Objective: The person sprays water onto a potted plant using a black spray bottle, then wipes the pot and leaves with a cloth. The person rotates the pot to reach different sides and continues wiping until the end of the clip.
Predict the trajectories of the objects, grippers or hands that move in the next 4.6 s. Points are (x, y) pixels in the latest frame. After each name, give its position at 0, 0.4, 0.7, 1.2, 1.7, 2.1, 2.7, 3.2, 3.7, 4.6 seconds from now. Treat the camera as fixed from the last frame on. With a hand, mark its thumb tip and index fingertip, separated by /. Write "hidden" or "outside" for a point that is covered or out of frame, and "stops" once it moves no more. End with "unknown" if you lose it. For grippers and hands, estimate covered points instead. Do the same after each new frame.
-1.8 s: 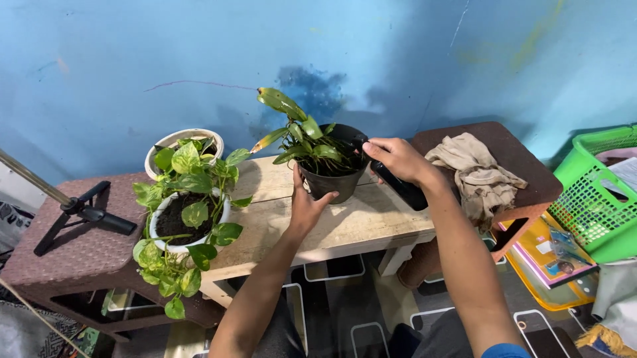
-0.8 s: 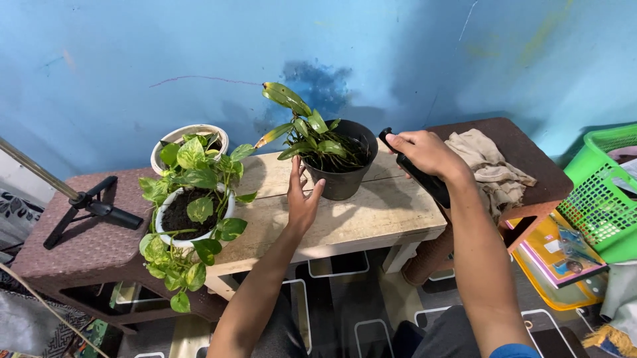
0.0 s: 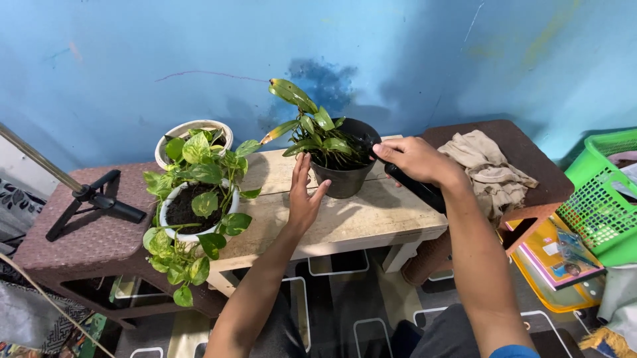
black spray bottle: (413, 183) (414, 181) (414, 177) (413, 170) (420, 169) (417, 182) (408, 188) (397, 194) (371, 220) (375, 214)
left hand: (329, 180)/(308, 152) (332, 182)/(305, 151) (329, 180)/(307, 150) (327, 177)/(315, 154) (318, 173)/(300, 162) (327, 182)/(323, 165) (320, 186)/(319, 164) (321, 193)/(320, 164) (319, 187)/(322, 163) (322, 193)/(321, 164)
right hand: (382, 142)/(377, 146) (380, 147)/(380, 144) (377, 144)/(375, 140) (382, 131)/(384, 153) (391, 131)/(390, 143) (382, 148)/(380, 156) (361, 187)/(365, 169) (348, 197)/(349, 176) (358, 184)/(352, 179) (372, 180)/(365, 180)

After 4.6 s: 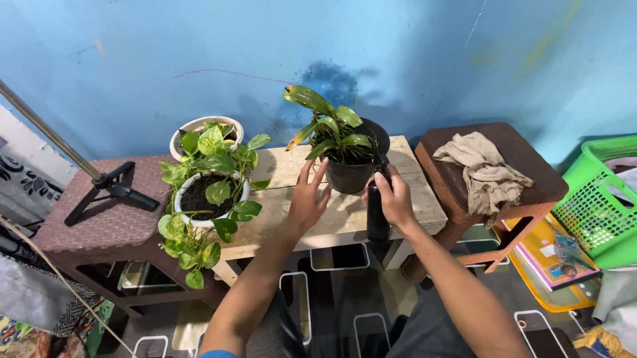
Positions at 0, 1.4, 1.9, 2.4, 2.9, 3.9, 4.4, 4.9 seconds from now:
black spray bottle: (377, 207) (365, 195) (347, 176) (336, 156) (353, 188) (374, 197) (387, 203) (384, 204)
left hand: (327, 187)/(327, 159) (317, 169)/(310, 150) (305, 169)/(298, 150) (303, 169)/(295, 154) (304, 168)/(296, 155) (319, 174)/(315, 162) (323, 176)/(328, 161) (323, 176)/(327, 161)
right hand: (376, 175)/(369, 175) (360, 173)/(356, 159) (341, 142)/(331, 144) (323, 113)/(318, 117) (345, 168)/(339, 155) (363, 175)/(358, 172) (378, 177)/(375, 171) (373, 176)/(372, 180)

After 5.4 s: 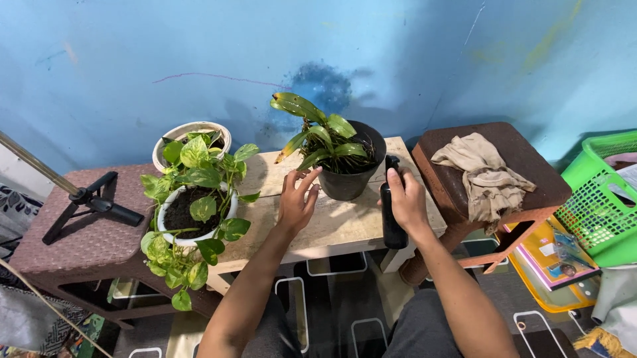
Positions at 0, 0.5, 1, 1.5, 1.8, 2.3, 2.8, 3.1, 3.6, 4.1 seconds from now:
black spray bottle: (392, 209) (379, 216) (373, 216) (359, 216) (362, 213) (365, 213) (352, 202) (334, 200) (325, 218) (325, 221)
left hand: (315, 185)/(319, 169) (316, 187)/(320, 170) (316, 186)/(320, 170) (312, 187)/(315, 169) (311, 188)/(313, 169) (318, 189)/(318, 187) (348, 217)/(345, 186) (340, 219)/(335, 188) (339, 221)/(328, 173) (344, 209)/(337, 180)
right hand: (392, 172)/(385, 178) (369, 184)/(367, 176) (364, 188)/(363, 174) (349, 184)/(346, 181) (352, 187)/(353, 174) (358, 185)/(357, 177) (369, 179)/(371, 169) (387, 173)/(374, 159) (359, 185)/(362, 167) (366, 184)/(371, 162)

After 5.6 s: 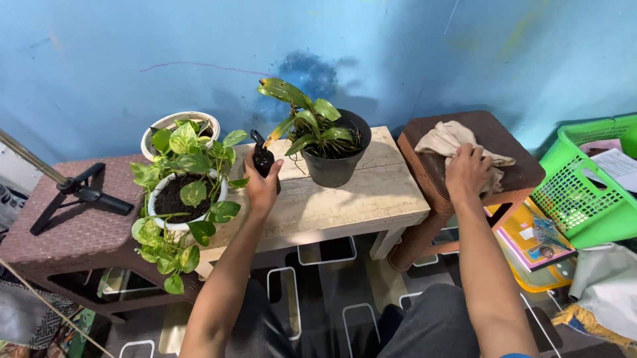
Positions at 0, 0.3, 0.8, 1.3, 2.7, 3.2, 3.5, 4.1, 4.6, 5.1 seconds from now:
beige cloth: (460, 151) (433, 130) (373, 148) (362, 139) (365, 144) (363, 154) (371, 156) (347, 164) stops
left hand: (287, 163)/(260, 152) (289, 164)/(246, 144) (316, 174)/(320, 165) (327, 160)/(331, 159) (334, 154)/(336, 157) (325, 156)/(330, 155) (323, 159)/(327, 156) (325, 159)/(331, 155) (324, 157)/(333, 152) (323, 158)/(331, 150)
right hand: (457, 155)/(464, 156) (452, 130)/(463, 116) (390, 134)/(388, 130) (373, 126)/(378, 120) (371, 142)/(379, 134) (374, 139)/(386, 128) (389, 127)/(405, 123) (359, 151)/(362, 139) (357, 146)/(363, 141) (344, 158)/(358, 146)

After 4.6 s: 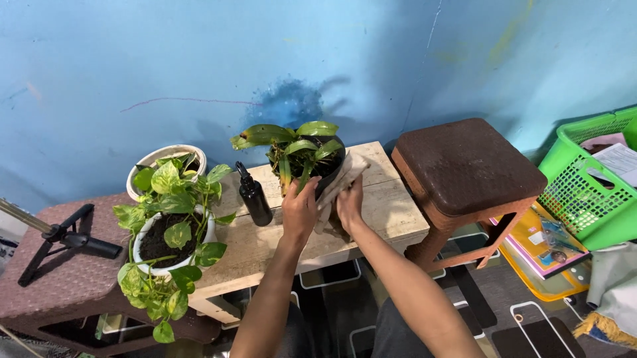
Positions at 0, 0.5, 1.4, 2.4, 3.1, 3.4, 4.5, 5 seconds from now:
long-leaved plant in black pot: (310, 165) (308, 166) (304, 166) (305, 157) (305, 155) stops
beige cloth: (338, 189) (337, 189) (334, 190) (324, 210) (325, 204) (330, 193) (331, 191) (330, 197)
left hand: (312, 183)/(321, 178) (311, 185)/(318, 176) (280, 190)/(269, 165) (285, 185)/(284, 163) (290, 173)/(292, 171) (291, 175)/(294, 169) (291, 171)/(290, 169) (295, 174)/(300, 174)
right hand: (346, 168)/(353, 161) (335, 181)/(348, 167) (340, 173)/(346, 161) (336, 198)/(347, 178) (329, 184)/(331, 183) (335, 154)/(343, 172) (345, 159)/(345, 166) (342, 162)/(344, 165)

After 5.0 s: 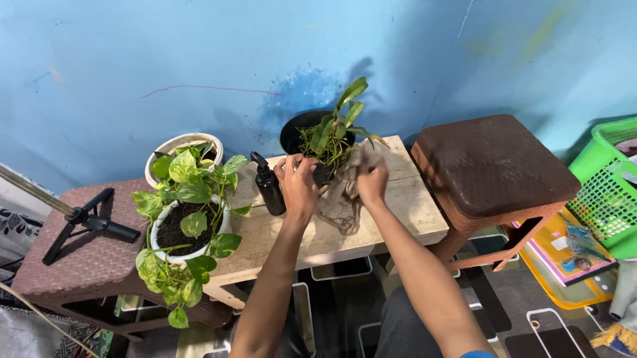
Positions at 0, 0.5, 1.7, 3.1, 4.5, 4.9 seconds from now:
beige cloth: (345, 191) (339, 197) (341, 202) (337, 199) stops
left hand: (311, 167)/(317, 167) (307, 167)/(315, 167) (321, 166)/(326, 168) (311, 169)/(316, 167) (298, 178)/(316, 161) (299, 175)/(314, 159)
right hand: (360, 156)/(362, 159) (353, 172)/(351, 174) (356, 182)/(355, 181) (346, 188)/(348, 195) (331, 182)/(336, 176) (340, 182)/(344, 175)

